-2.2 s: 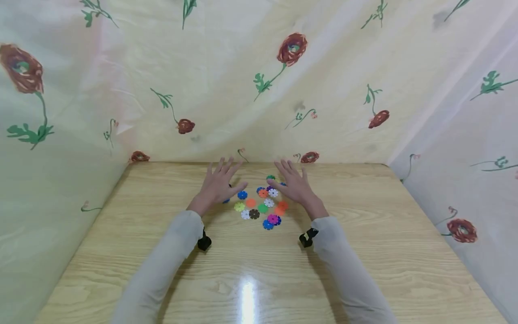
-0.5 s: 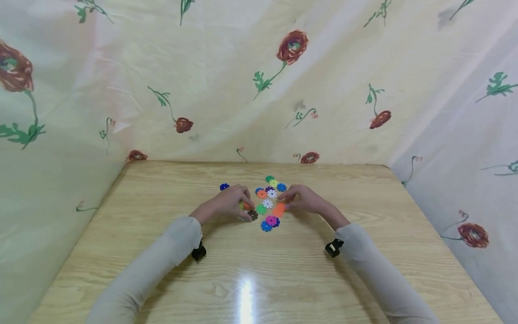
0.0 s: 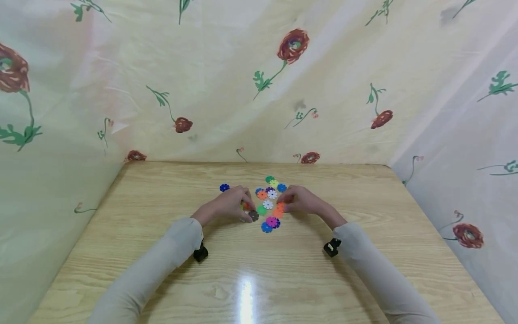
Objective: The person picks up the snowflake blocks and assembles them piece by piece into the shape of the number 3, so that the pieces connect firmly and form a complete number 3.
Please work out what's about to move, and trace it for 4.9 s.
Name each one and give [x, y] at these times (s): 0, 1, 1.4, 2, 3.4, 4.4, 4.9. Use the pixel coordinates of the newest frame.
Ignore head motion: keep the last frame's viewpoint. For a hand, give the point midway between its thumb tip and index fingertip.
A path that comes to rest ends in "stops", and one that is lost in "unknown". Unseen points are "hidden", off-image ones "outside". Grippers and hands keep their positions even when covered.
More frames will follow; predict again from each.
brown snowflake block: [253, 216] [258, 194] [256, 178] [258, 174] [259, 173] [252, 171] [251, 170]
orange snowflake block: [281, 207] [276, 191] [271, 178] [267, 174] [267, 172] [259, 171] [257, 169]
left hand: [262, 217] [263, 194] [261, 177] [263, 172] [266, 172] [260, 169] [258, 168]
right hand: [288, 206] [285, 191] [281, 180] [276, 174] [275, 172] [274, 184] [276, 225]

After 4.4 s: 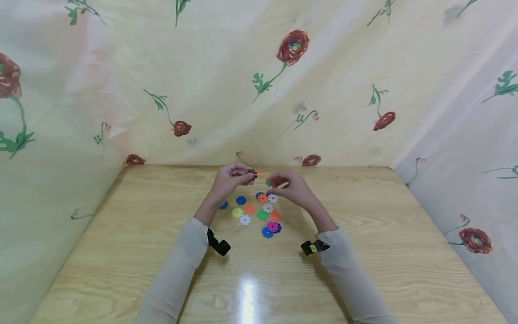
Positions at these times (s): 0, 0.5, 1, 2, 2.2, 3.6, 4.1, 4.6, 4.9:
pink snowflake block: [272, 227] [273, 226] [273, 207] [268, 172] [267, 173] [267, 172] [265, 173] [261, 173] [257, 171]
right hand: [275, 188] [278, 230] [280, 211] [276, 171] [275, 171] [276, 170] [276, 171] [273, 171] [272, 179]

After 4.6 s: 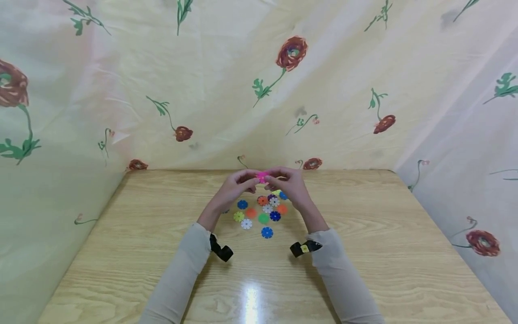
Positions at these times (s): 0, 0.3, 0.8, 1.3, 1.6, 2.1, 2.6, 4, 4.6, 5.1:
blue snowflake block: [267, 232] [267, 232] [267, 232] [267, 232] [266, 232] [269, 211] [271, 183] [264, 180] stops
right hand: [274, 175] [272, 182] [273, 218] [273, 234] [273, 234] [275, 211] [277, 181] [272, 181] stops

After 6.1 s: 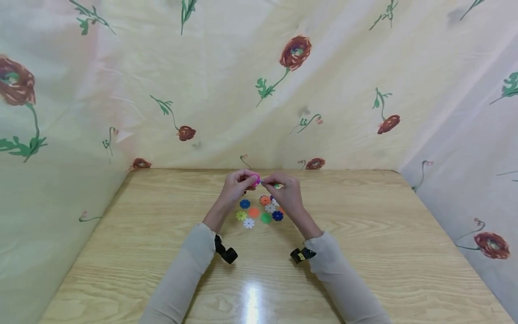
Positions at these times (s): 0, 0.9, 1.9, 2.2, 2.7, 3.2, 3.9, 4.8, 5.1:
pink snowflake block: [255, 179] [254, 175] [246, 173] stops
orange snowflake block: [284, 209] [284, 209] [284, 209] [282, 208] [284, 199] [273, 177] [268, 177] stops
right hand: [271, 183] [270, 179] [291, 210] [292, 210] [292, 199] [281, 176] [277, 176] stops

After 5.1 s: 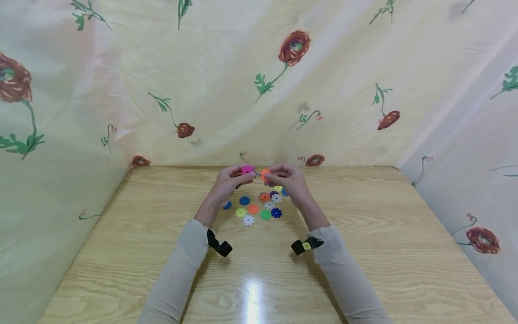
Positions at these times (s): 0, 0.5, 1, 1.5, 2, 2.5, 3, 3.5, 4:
brown snowflake block: [237, 186] [239, 187] [239, 187] [240, 186] [240, 195] [239, 196] [234, 196] stops
pink snowflake block: [248, 170] [250, 171] [250, 170] [251, 170] [245, 176] [243, 177] stops
right hand: [274, 173] [276, 176] [275, 174] [275, 171] [273, 174] [272, 175] [276, 187] [285, 205] [285, 213]

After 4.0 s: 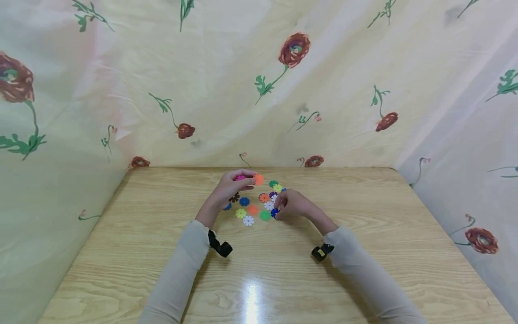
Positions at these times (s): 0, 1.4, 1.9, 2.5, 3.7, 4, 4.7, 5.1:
orange snowflake block: [258, 179] [254, 174] [254, 174] [255, 172] [256, 170] [255, 171] [251, 172] [248, 171]
dark blue snowflake block: [275, 212] [263, 178] [262, 176] [263, 174] [264, 171] [263, 171] [263, 174] [258, 174]
right hand: [284, 213] [273, 178] [272, 177] [272, 175] [274, 172] [273, 172] [270, 175] [271, 181]

